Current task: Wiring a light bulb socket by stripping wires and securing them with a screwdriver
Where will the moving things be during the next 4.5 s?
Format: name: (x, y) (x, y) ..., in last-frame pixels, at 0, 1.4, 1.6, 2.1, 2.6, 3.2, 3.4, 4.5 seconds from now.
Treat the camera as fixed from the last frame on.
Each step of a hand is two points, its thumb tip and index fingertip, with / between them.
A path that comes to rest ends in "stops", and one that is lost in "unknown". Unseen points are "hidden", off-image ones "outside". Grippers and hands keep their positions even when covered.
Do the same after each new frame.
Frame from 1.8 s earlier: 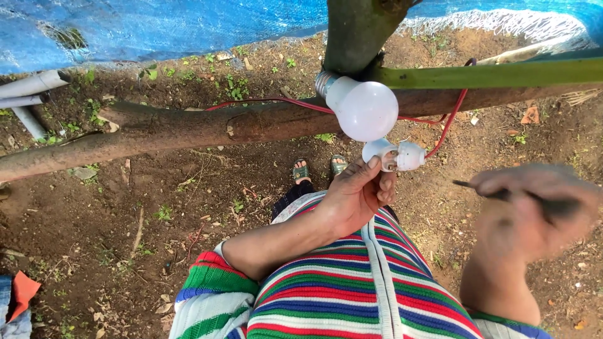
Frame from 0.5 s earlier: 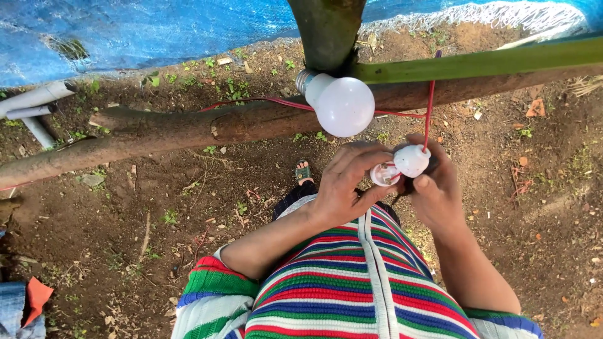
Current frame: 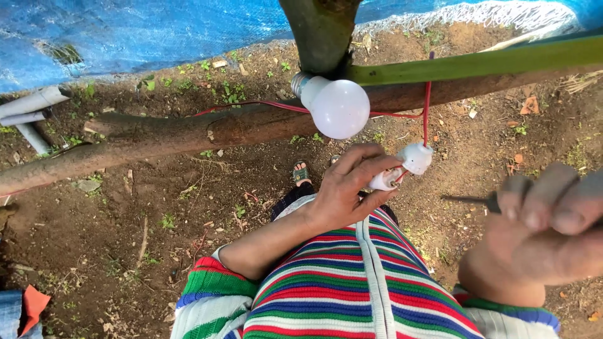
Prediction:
black-handled screwdriver: (490, 202) (469, 175) (468, 168) (469, 172) (468, 166) (467, 167) (470, 161) (470, 174)
left hand: (392, 191)/(396, 160) (396, 197)/(397, 161) (395, 197)/(395, 162) (396, 199)/(397, 164) (395, 200)/(397, 165) (395, 201)/(397, 165) stops
right hand: outside/(569, 229) (458, 195)/(507, 157) (480, 197)/(509, 149) (473, 188)/(507, 156) (466, 186)/(508, 142) (474, 184)/(503, 148) (480, 180)/(513, 133) (467, 192)/(501, 156)

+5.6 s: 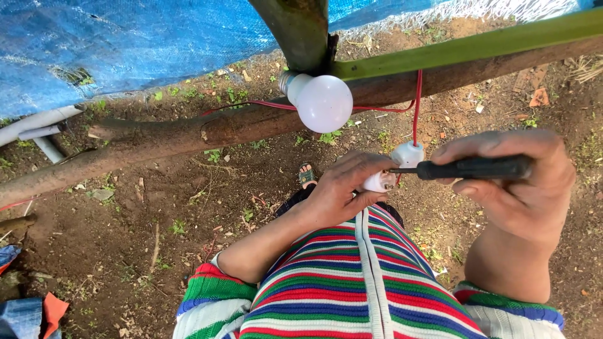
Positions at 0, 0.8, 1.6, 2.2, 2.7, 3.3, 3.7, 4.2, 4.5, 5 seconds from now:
black-handled screwdriver: (464, 169) (456, 159) (460, 163) (455, 161) (457, 166) (467, 165) (459, 153) (459, 159) (457, 154) (472, 196)
white bulb socket body: (379, 181) (379, 177) (379, 180) (377, 180) (375, 175) (377, 174) (375, 168) (372, 171) (373, 168) (360, 163)
white socket cap: (407, 155) (404, 151) (413, 155) (410, 155) (405, 150) (410, 150) (399, 141) (402, 148) (396, 142) (397, 148)
left hand: (387, 198)/(393, 164) (386, 193)/(389, 159) (386, 198)/(397, 165) (381, 198)/(395, 166) (381, 193)/(389, 158) (382, 194)/(393, 157) (381, 184)/(385, 148) (378, 191)/(386, 154) (379, 183)/(385, 150) (366, 181)/(376, 148)
right hand: (464, 190)/(492, 151) (444, 173)/(484, 140) (456, 181)/(493, 148) (436, 175)/(486, 138) (431, 173)/(486, 152) (466, 176)/(500, 154) (460, 156)/(494, 144) (466, 170)/(491, 152) (462, 159)/(485, 147) (431, 185)/(451, 187)

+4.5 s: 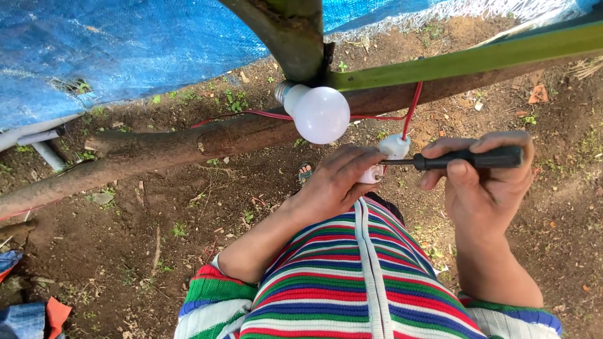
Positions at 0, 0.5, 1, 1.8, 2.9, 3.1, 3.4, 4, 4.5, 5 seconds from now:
black-handled screwdriver: (454, 160) (471, 201) (407, 199) (411, 196) (401, 196) (401, 196) (401, 199) (402, 202) (407, 200) (414, 199)
white bulb socket body: (371, 173) (358, 169) (361, 171) (366, 167) (363, 170) (362, 170) (363, 171) (369, 171) (372, 171) (369, 165)
left hand: (377, 188)/(382, 155) (364, 187)/(373, 153) (363, 190)/(379, 156) (368, 185)/(374, 144) (369, 188)/(375, 152) (368, 188)/(374, 151) (369, 190)/(374, 153) (374, 185)/(379, 151) (378, 187)/(381, 146) (373, 175)/(379, 136)
right hand: (459, 165)/(482, 153) (429, 190)/(450, 192) (391, 165)/(386, 174) (392, 164)/(397, 173) (388, 175)/(396, 173) (388, 177)/(395, 172) (387, 177)/(396, 174) (386, 177)/(390, 172) (388, 179)/(394, 172) (392, 172)/(395, 174)

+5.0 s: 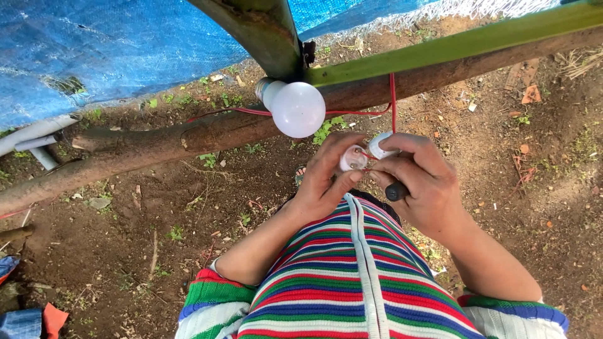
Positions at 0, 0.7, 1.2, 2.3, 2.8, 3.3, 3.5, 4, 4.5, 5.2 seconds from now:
white bulb socket body: (353, 159) (356, 169) (351, 172) (358, 168) (357, 168) (358, 170) (358, 171) (356, 168) stops
white socket cap: (381, 145) (377, 148) (372, 154) (372, 152) (372, 151) stops
red electrical wire: (394, 105) (388, 105) (384, 107) (383, 108) (383, 108) (381, 109) (382, 107) (382, 107) (380, 108) (387, 108)
left hand: (357, 170)/(362, 131) (367, 176)/(375, 175) (360, 178)/(360, 178) (359, 183)/(353, 182) (358, 181)/(362, 171) (352, 176)/(357, 186) (335, 170)/(349, 166) (356, 179)/(356, 179) (353, 179)/(348, 177) (362, 185)/(358, 148)

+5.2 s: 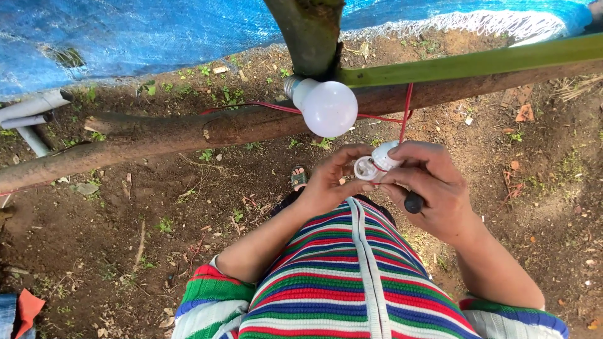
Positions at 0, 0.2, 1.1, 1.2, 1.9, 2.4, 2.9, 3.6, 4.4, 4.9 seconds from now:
black-handled screwdriver: (414, 202) (408, 205) (406, 211) (406, 211) (404, 212) (403, 218) (398, 216) (477, 210) (451, 209) (436, 196)
white socket cap: (386, 154) (389, 154) (394, 157) (394, 157) (391, 158) (396, 159) (395, 158) (406, 159) (401, 156) (399, 156)
right hand: (385, 180)/(388, 179) (383, 177)/(385, 178) (385, 180)/(389, 187) (385, 180)/(389, 187) (382, 183)/(381, 184) (381, 188)/(381, 186) (382, 182)/(379, 181) (548, 241)/(506, 213) (474, 236)/(458, 202) (428, 229)/(474, 192)

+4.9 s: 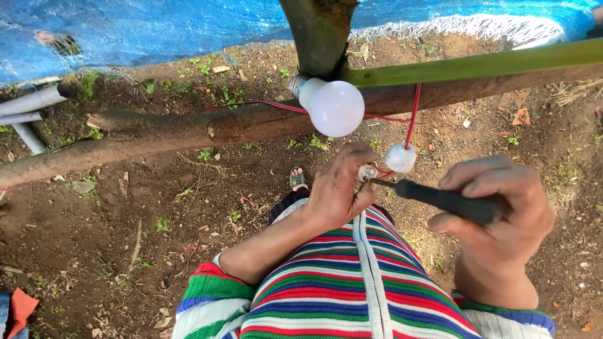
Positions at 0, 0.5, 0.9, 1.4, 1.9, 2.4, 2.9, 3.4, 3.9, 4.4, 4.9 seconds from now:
black-handled screwdriver: (437, 198) (442, 197) (442, 198) (436, 189) (433, 194) (431, 184) (427, 190) (423, 195) (423, 194) (417, 197) (421, 190)
white bulb socket body: (367, 173) (365, 174) (366, 172) (364, 171) (362, 170) (360, 168) stops
white socket cap: (399, 157) (395, 157) (396, 158) (393, 159) (388, 158) (386, 159) stops
left hand: (369, 182)/(372, 155) (371, 180)/(372, 156) (370, 181)/(373, 156) (364, 179)/(368, 154) (363, 178)/(366, 154) (363, 176)/(364, 152) (363, 175)/(364, 152) stops
right hand: (430, 230)/(475, 194) (462, 229)/(481, 189) (452, 223)/(478, 186) (452, 207)/(474, 198) (437, 228)/(476, 191) (450, 222)/(464, 183) (446, 210)/(463, 198) (422, 232)/(466, 195) (443, 224)/(464, 206) (422, 235)/(455, 206) (436, 220)/(445, 200)

